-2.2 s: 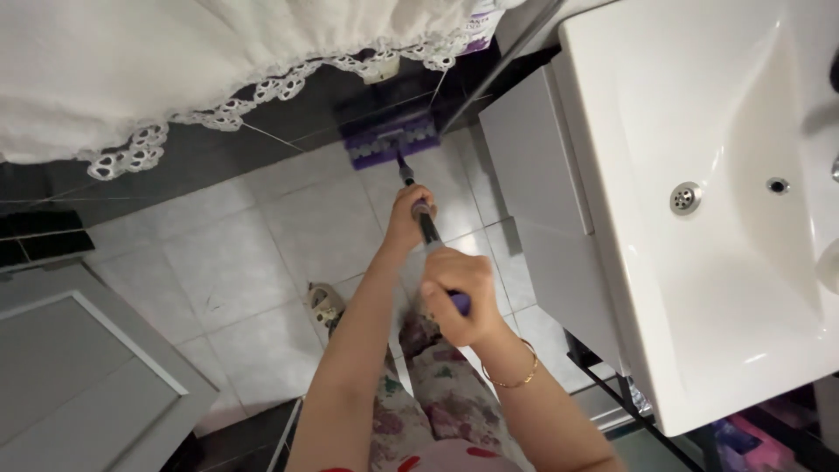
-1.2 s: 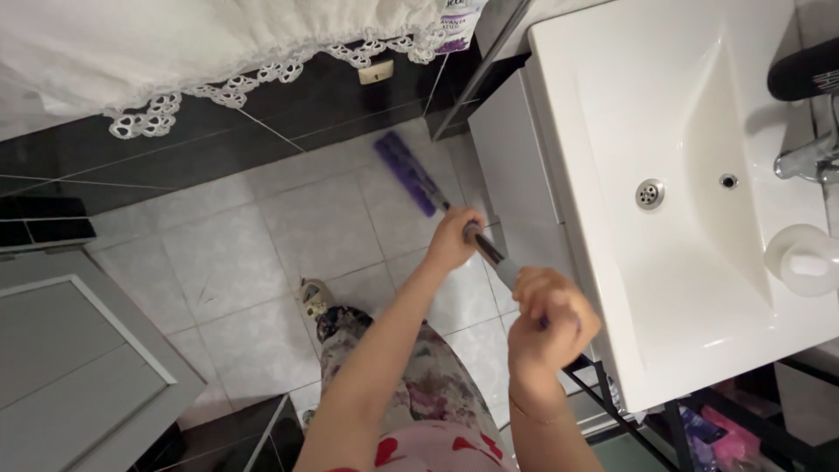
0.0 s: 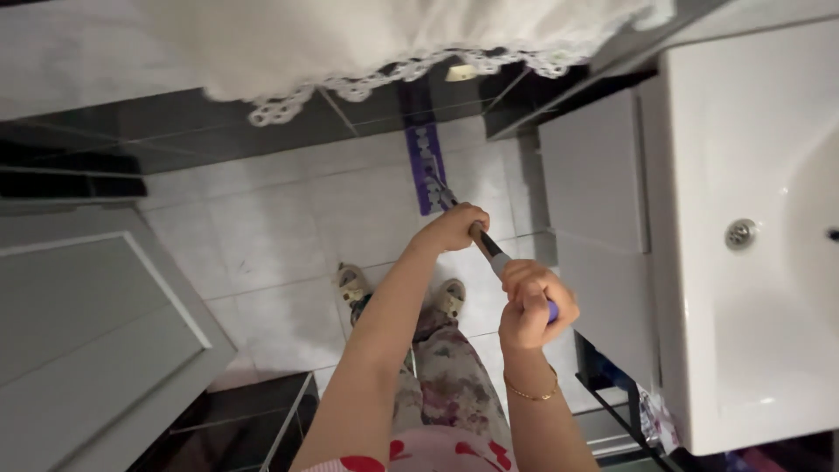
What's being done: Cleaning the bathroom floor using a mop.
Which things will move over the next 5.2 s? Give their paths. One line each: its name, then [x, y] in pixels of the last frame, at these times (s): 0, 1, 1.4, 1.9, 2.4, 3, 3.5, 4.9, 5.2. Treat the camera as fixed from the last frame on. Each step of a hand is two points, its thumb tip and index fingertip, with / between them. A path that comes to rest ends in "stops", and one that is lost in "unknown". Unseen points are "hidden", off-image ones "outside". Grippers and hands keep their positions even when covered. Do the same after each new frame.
purple flat mop with gray handle: [459, 212] [272, 236] [212, 241] [146, 244] [110, 244] [129, 286] [151, 291] [185, 258] [269, 248]
left hand: [472, 233]/[481, 232] [321, 249]/[325, 245] [280, 252]/[281, 250] [220, 254]/[222, 247] [197, 239]/[192, 236] [228, 274]/[202, 269] [240, 271]/[216, 273] [271, 263]/[227, 255] [337, 261]/[305, 246]
right hand: [533, 285]/[524, 299] [287, 301]/[295, 313] [200, 318]/[228, 327] [135, 325]/[159, 329] [112, 297]/[141, 302] [100, 335]/[155, 332] [146, 301]/[178, 320] [160, 368]/[184, 362] [258, 356]/[282, 356]

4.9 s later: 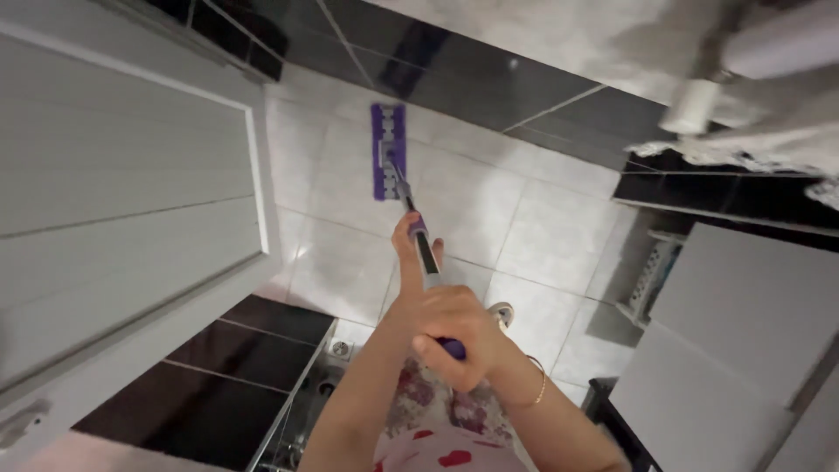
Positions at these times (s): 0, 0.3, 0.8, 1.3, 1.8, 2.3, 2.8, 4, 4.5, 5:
purple flat mop with gray handle: [412, 214] [483, 242] [616, 311] [704, 362] [723, 380] [698, 383] [602, 334] [395, 233] [367, 259] [463, 334]
left hand: [435, 238]/[414, 216] [487, 265]/[476, 240] [577, 314]/[578, 297] [650, 356]/[648, 334] [675, 382]/[674, 362] [682, 408]/[689, 394] [607, 365]/[599, 356] [420, 247]/[415, 241] [368, 262]/[365, 266] [463, 328]/[446, 316]
right hand: [424, 342]/[447, 347] [512, 375]/[534, 386] [651, 460]/outside outside outside outside outside [466, 301]/[485, 327] [375, 354]/[402, 370] outside

